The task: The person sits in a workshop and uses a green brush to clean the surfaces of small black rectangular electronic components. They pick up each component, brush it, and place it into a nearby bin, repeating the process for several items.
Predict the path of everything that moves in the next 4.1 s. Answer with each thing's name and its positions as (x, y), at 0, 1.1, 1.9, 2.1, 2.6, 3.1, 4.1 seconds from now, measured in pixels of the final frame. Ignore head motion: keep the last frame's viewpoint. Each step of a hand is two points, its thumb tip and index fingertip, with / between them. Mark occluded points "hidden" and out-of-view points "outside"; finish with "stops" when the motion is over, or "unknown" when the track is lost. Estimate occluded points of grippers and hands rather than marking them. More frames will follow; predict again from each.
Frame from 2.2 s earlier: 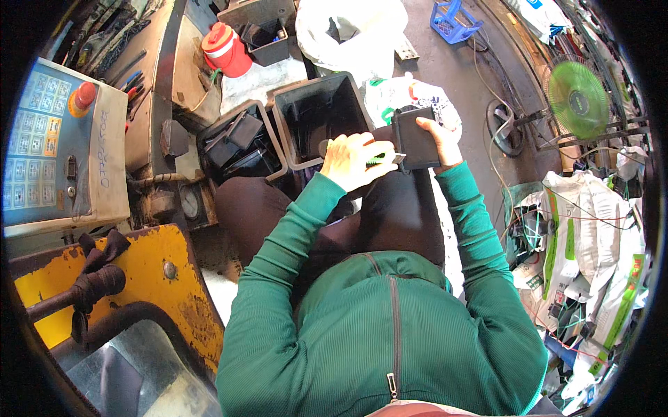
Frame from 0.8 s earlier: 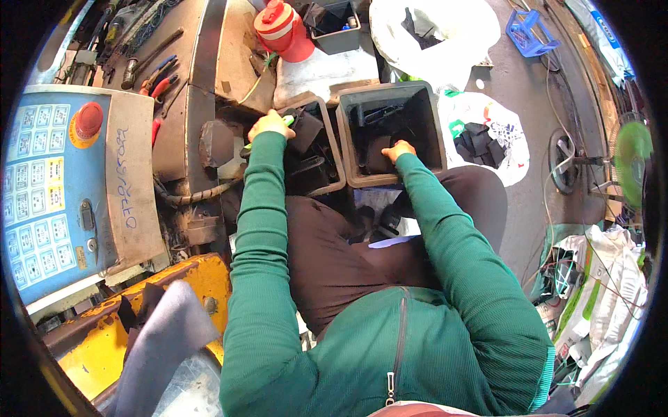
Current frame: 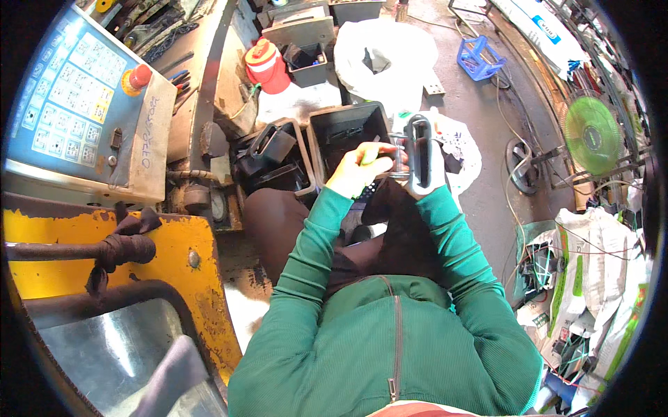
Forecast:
green utility knife: (374, 172) (361, 36) (407, 191) (403, 198) (404, 191) (378, 147) (253, 122)
black flanged plastic sleeve: (420, 153) (444, 130) (452, 181) (451, 179) (449, 172) (428, 163) (268, 113)
black plastic sprue: (397, 156) (378, 33) hidden hidden hidden hidden hidden
left hand: (386, 159)/(388, 152) (382, 41)/(372, 33) (420, 191)/(413, 181) (412, 204)/(405, 184) (419, 200)/(418, 186) (395, 147)/(389, 142) (272, 117)/(259, 111)
right hand: (424, 141)/(403, 138) (463, 133)/(468, 126) (465, 174)/(447, 157) (464, 168)/(450, 156) (461, 160)/(443, 155) (446, 152)/(423, 151) (359, 148)/(359, 149)

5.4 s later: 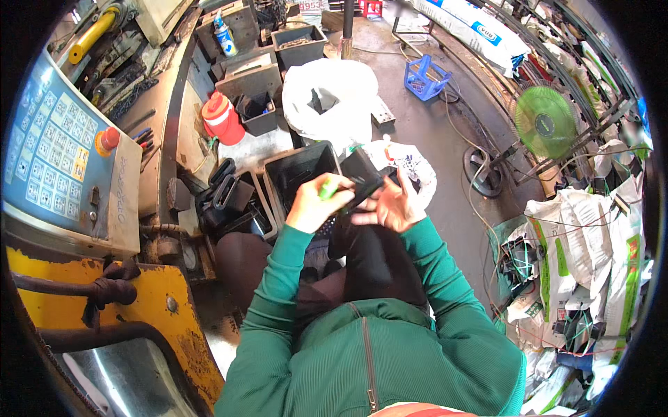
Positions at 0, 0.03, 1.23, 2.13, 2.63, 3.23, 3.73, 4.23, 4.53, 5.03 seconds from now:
green utility knife: (328, 192) (337, 198) (296, 86) (353, 215) (344, 190) (288, 178) (209, 165) (210, 161) (259, 152) (324, 220)
black flanged plastic sleeve: (361, 177) (367, 180) (396, 184) (392, 192) (391, 194) (316, 160) (224, 150) stops
flat black plastic sleeve: hidden hidden hidden hidden hidden hidden hidden (298, 175) (307, 147) (351, 178)
left hand: (347, 196)/(347, 188) (353, 202)/(353, 194) (311, 84)/(298, 79) (369, 219)/(363, 212) (359, 190)/(350, 185) (308, 164)/(305, 164) (223, 163)/(212, 152) (226, 157)/(212, 151) (272, 152)/(271, 151) (330, 195)/(329, 188)
right hand: (400, 167)/(366, 168) (401, 169)/(360, 177) (411, 180)/(400, 173) (404, 188)/(385, 186) (405, 190)/(385, 188) (338, 156)/(327, 155) (311, 188)/(308, 179) (303, 179)/(303, 175) (312, 147)/(315, 150) (357, 196)/(359, 174)

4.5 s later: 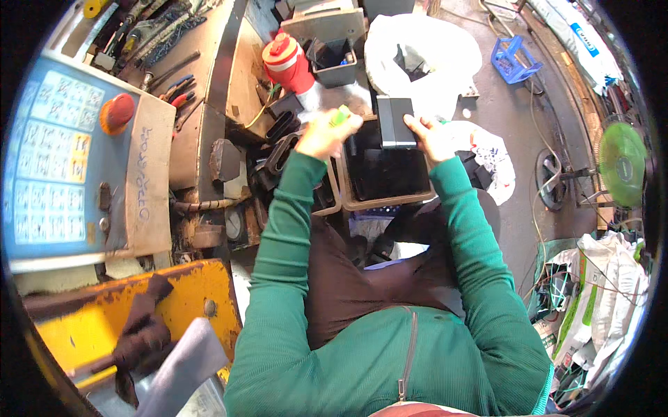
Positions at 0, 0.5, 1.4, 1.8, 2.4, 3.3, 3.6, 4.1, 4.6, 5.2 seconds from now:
green utility knife: (337, 119) (407, 229) (434, 201) (444, 235) (420, 178) (376, 167) (362, 155) (362, 190) (397, 147) (419, 65)
flat black plastic sleeve: (396, 122) (455, 194) (467, 201) (461, 196) (463, 197) (463, 167) hidden hidden hidden hidden
black flanged plastic sleeve: hidden hidden hidden hidden hidden (373, 156) (390, 164) (416, 144) (454, 184) (503, 203)
black plastic sprue: hidden hidden hidden hidden hidden hidden (386, 153) (392, 142) (424, 97) (455, 54)
left hand: (354, 124)/(352, 119) (422, 205)/(421, 192) (454, 208)/(439, 184) (460, 234)/(451, 224) (431, 175)/(419, 172) (381, 175)/(375, 175) (378, 162)/(374, 163) (385, 173)/(388, 170) (424, 150)/(423, 151) (447, 67)/(441, 55)
right hand: (403, 124)/(405, 127) (456, 219)/(463, 189) (458, 218)/(474, 195) (455, 215)/(470, 190) (461, 210)/(472, 191) (471, 166)/(473, 157) (416, 163)/(430, 135) (431, 158)/(437, 124) (454, 194)/(459, 164) (520, 207)/(518, 188)

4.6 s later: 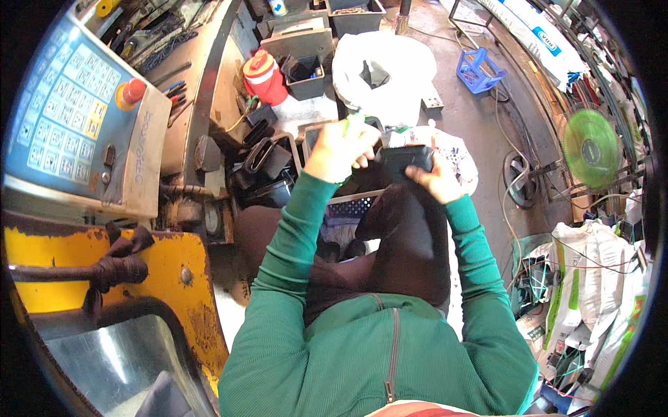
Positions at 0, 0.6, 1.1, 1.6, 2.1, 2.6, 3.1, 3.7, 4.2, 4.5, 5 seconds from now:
green utility knife: (350, 133) (373, 71) (414, 186) (391, 222) (388, 185) (365, 169) (276, 119) (275, 105) (322, 162) (349, 181) (360, 199)
black flanged plastic sleeve: (405, 164) (456, 184) (449, 183) (433, 191) (434, 192) (405, 174) (287, 115) stops
flat black plastic sleeve: hidden hidden hidden hidden hidden hidden hidden (358, 169) (369, 136) (398, 167) (412, 211)
black plastic sprue: (376, 96) (403, 59) hidden hidden hidden hidden hidden hidden hidden hidden hidden
left hand: (372, 133)/(373, 136) (396, 71)/(392, 62) (435, 194)/(428, 185) (405, 228)/(401, 213) (409, 196)/(404, 182) (379, 163)/(376, 162) (290, 119)/(281, 109) (288, 103)/(279, 95) (339, 152)/(338, 145) (373, 172)/(371, 160) (379, 203)/(382, 182)
right hand: (407, 176)/(411, 151) (473, 183)/(471, 168) (463, 176)/(462, 158) (440, 184)/(436, 176) (442, 182)/(435, 179) (410, 160)/(401, 156) (360, 170)/(359, 166) (361, 163)/(361, 160) (385, 141)/(383, 133) (419, 182)/(414, 166) (432, 204)/(398, 203)

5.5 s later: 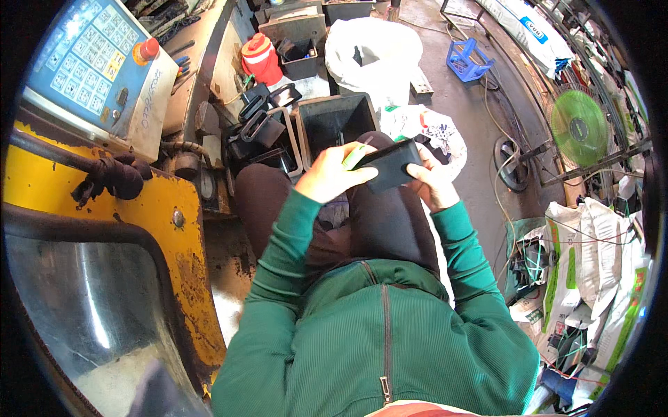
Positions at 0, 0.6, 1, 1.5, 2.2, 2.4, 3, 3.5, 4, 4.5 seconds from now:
green utility knife: (353, 158) (382, 168) (358, 143) (295, 143) (277, 222) (263, 179) (67, 247) (302, 75) (388, 100) (382, 103)
flat black plastic sleeve: (388, 166) (383, 141) (384, 140) (420, 138) hidden hidden hidden hidden hidden hidden
yellow sliding machine door with window: (104, 271) (104, 271) (104, 271) (104, 271) (58, 255) (69, 307) hidden hidden hidden hidden
left hand: (371, 171)/(369, 151) (391, 166)/(379, 159) (367, 138)/(356, 137) (303, 120)/(305, 130) (282, 175)/(287, 175) (273, 169)/(278, 167) (21, 192)/(52, 164) unknown
right hand: (405, 169)/(397, 145) (387, 163)/(392, 139) (385, 155)/(391, 136) (425, 132)/(438, 128) (86, 209)/(76, 169) (103, 291)/(73, 256) outside (283, 105)/(273, 104) (371, 106)/(369, 109) (363, 114)/(362, 116)

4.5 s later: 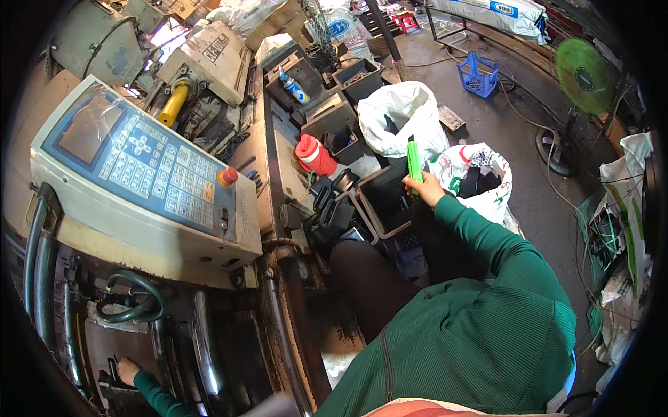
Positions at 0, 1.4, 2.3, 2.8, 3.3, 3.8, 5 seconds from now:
green utility knife: (414, 166) (425, 218) (434, 215) (452, 199) (440, 199) (440, 208) (450, 210)
yellow sliding machine door with window: hidden hidden (243, 384) (212, 292) (225, 289) stops
black flanged plastic sleeve: (115, 373) (414, 263) (425, 254) (434, 237) (424, 243) (423, 246) (439, 242)
left hand: (120, 363)/(123, 368) (270, 404)/(239, 398) (156, 367)/(144, 357) (136, 223)/(128, 217) (396, 258)/(402, 230) (397, 249)/(379, 232) (405, 261)/(401, 222)
right hand: (403, 181)/(404, 183) (419, 248)/(410, 243) (430, 241)/(424, 238) (443, 226)/(434, 219) (437, 220)/(419, 219) (427, 233)/(432, 235) (441, 227)/(434, 222)

